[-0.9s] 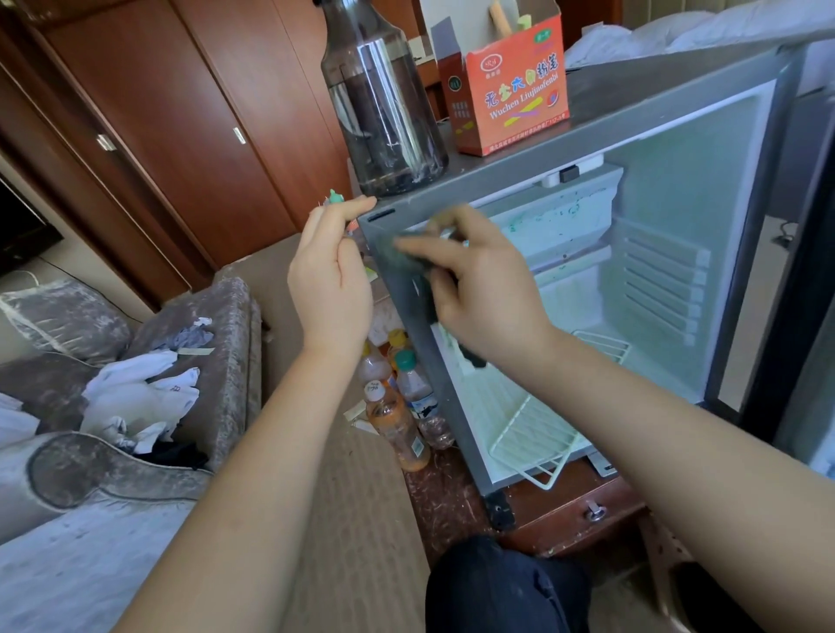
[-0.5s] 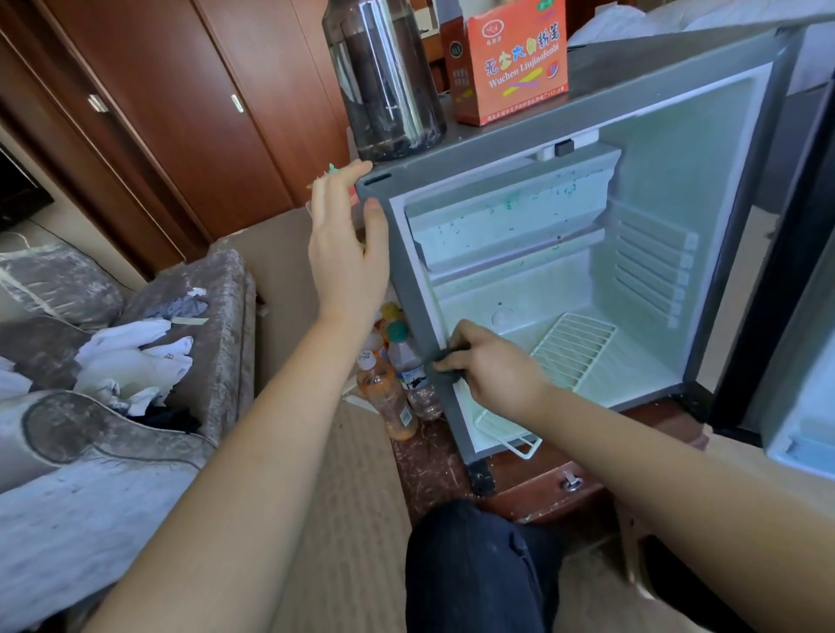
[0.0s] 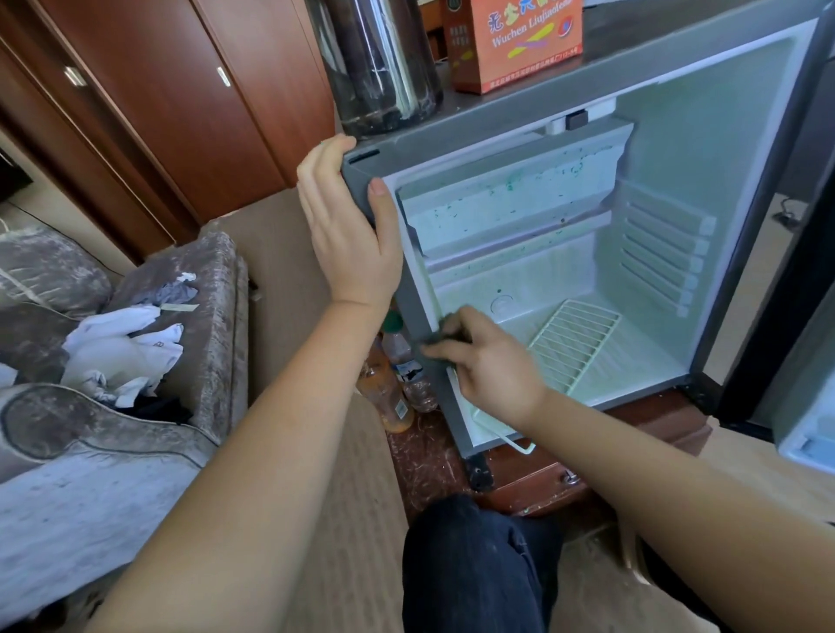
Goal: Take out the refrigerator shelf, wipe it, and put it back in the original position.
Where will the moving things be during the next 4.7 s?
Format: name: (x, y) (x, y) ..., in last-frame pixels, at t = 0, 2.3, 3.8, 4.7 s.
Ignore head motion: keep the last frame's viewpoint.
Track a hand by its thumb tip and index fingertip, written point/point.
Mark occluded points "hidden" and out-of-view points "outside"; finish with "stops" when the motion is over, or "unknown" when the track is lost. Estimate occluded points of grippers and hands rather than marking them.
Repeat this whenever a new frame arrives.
dark gray cleaning cloth: (447, 337) (454, 307) (447, 296) (623, 308)
left hand: (363, 179)/(346, 149) (361, 180)/(328, 151) (356, 186)/(340, 146) (487, 274)/(479, 231)
right hand: (453, 354)/(429, 351) (451, 270)/(430, 270) (443, 289)/(430, 271) (641, 295)/(637, 271)

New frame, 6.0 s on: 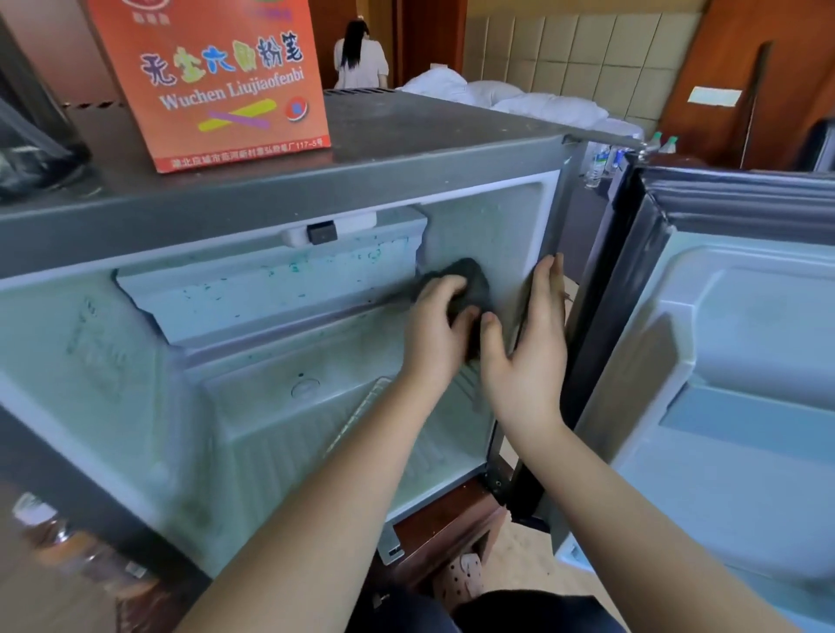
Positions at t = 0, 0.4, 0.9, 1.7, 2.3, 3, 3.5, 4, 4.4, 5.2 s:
dark gray cleaning cloth: (467, 294) (463, 295) (492, 297) (480, 275) (472, 260) (471, 403) (500, 229) (449, 233) (470, 256) (516, 225)
left hand: (461, 312)/(463, 291) (454, 274)/(438, 257) (493, 286)/(491, 263) (428, 190)/(412, 180) (465, 207)/(450, 205) (485, 334)/(482, 338) (121, 294)/(131, 203) (136, 290)/(129, 179) (134, 287)/(129, 179) (151, 292)/(122, 182)
right hand: (494, 311)/(551, 256) (512, 304)/(547, 259) (510, 303)/(547, 259) (503, 304)/(548, 257) (494, 306)/(546, 259) (461, 380)/(480, 310) (461, 291)/(464, 250) (437, 266)/(430, 245) (473, 321)/(463, 292) (534, 259)/(534, 211)

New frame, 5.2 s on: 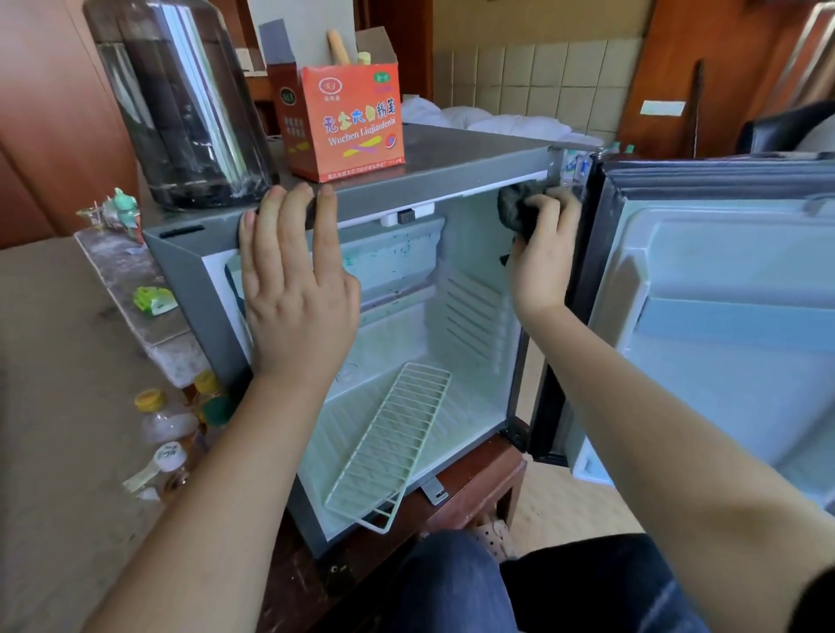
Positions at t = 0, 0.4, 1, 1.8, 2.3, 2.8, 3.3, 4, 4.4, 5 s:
dark gray cleaning cloth: (519, 211) (501, 303) (446, 241) (330, 226) (236, 258) (304, 357) (387, 467) (389, 488) (430, 460) (404, 270)
left hand: (311, 258)/(309, 188) (297, 267)/(307, 195) (241, 324)/(160, 304) (243, 327)/(163, 309) (244, 329)/(168, 310) (249, 324)/(182, 306) (287, 410)/(284, 413) (381, 429)/(389, 428) (349, 420)/(360, 413) (270, 365)/(206, 345)
right hand: (534, 234)/(531, 201) (515, 324)/(509, 307) (457, 238)/(454, 221) (333, 219)/(335, 229) (240, 242)/(226, 255) (305, 334)/(303, 350) (382, 391)/(366, 397) (459, 430)/(434, 396) (431, 446)/(446, 427) (415, 259)/(414, 244)

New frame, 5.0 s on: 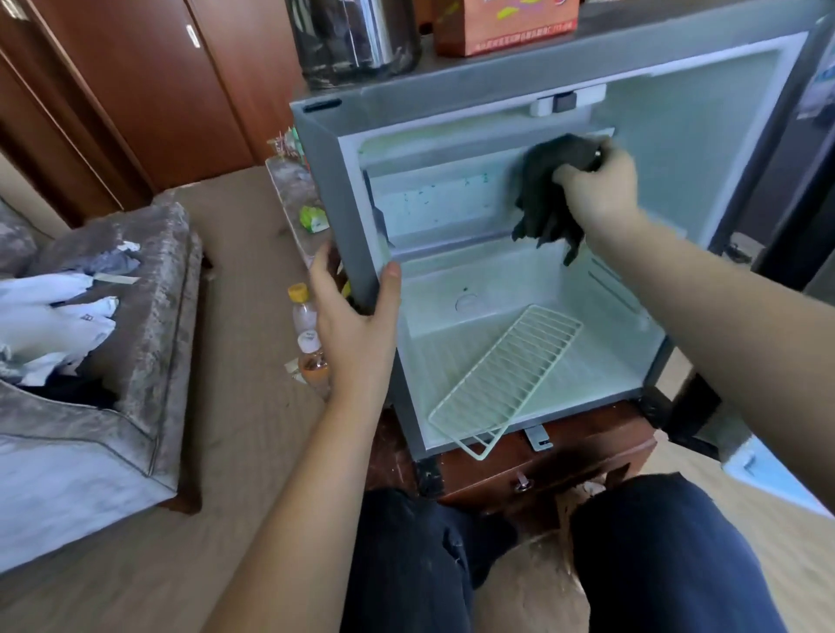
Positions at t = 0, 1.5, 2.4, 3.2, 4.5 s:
dark gray cleaning cloth: (548, 189) (427, 214) (390, 215) (442, 212) (451, 252)
left hand: (392, 267)/(340, 238) (385, 274)/(352, 279) (381, 284)/(343, 270) (380, 281)/(346, 273) (380, 286)/(354, 282)
right hand: (564, 175)/(566, 158) (440, 214)/(435, 201) (409, 216)/(389, 190) (454, 218)/(442, 195) (465, 259)/(451, 242)

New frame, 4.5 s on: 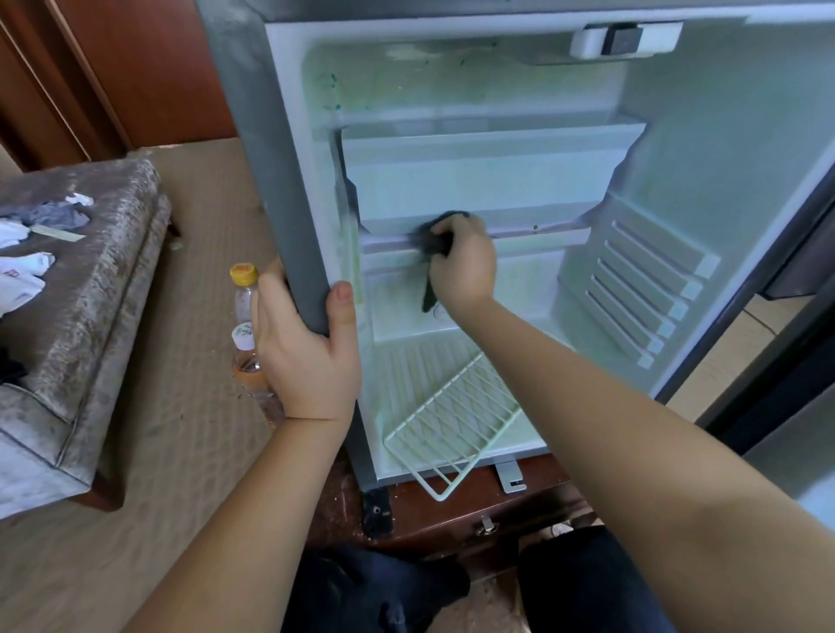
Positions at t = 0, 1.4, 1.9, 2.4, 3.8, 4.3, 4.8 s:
dark gray cleaning cloth: (436, 248) (502, 273) (376, 268) (410, 351) hidden (391, 303) (540, 278)
left hand: (330, 278)/(300, 268) (332, 277)/(296, 252) (330, 277)/(298, 258) (328, 275)/(286, 246) unknown
right hand: (452, 259)/(437, 236) (511, 281)/(512, 246) (389, 283)/(370, 253) (416, 342)/(411, 317) unknown

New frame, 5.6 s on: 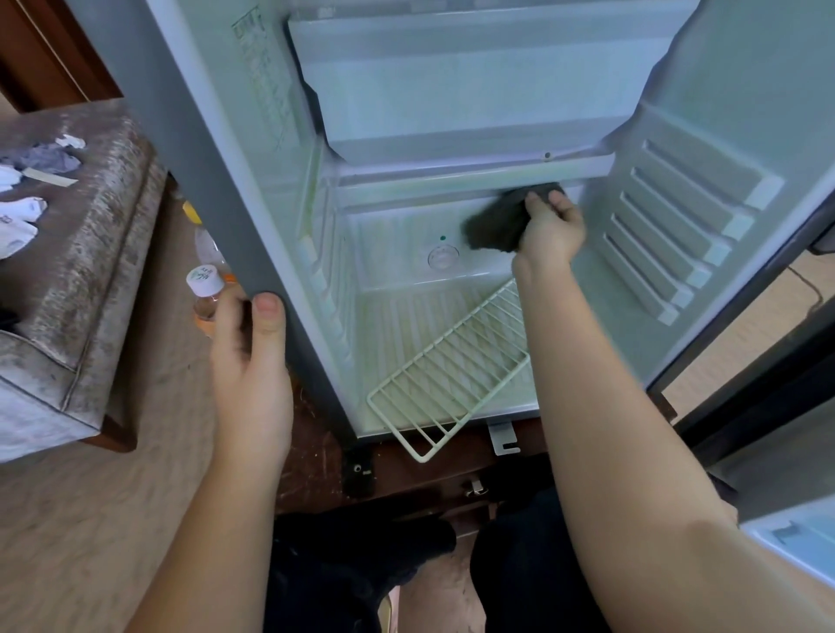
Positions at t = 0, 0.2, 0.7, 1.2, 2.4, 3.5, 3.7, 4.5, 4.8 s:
dark gray cleaning cloth: (502, 219) (415, 239) (516, 185) (444, 170) (424, 201) (366, 211) (398, 245) (359, 245) (373, 302)
left hand: (261, 289)/(281, 269) (263, 287)/(277, 265) (273, 291)/(282, 274) (267, 291)/(277, 267) (268, 286)/(284, 267) (273, 282)/(269, 254) (272, 283)/(271, 256) (270, 290)/(282, 258) (269, 289)/(278, 260)
right hand: (520, 204)/(540, 198) (424, 218)/(444, 214) (538, 166)/(540, 155) (418, 214)/(419, 171) (441, 212)/(446, 182) (368, 201)/(340, 183) (405, 229)/(382, 197) (379, 260)/(347, 244) (392, 316)/(361, 312)

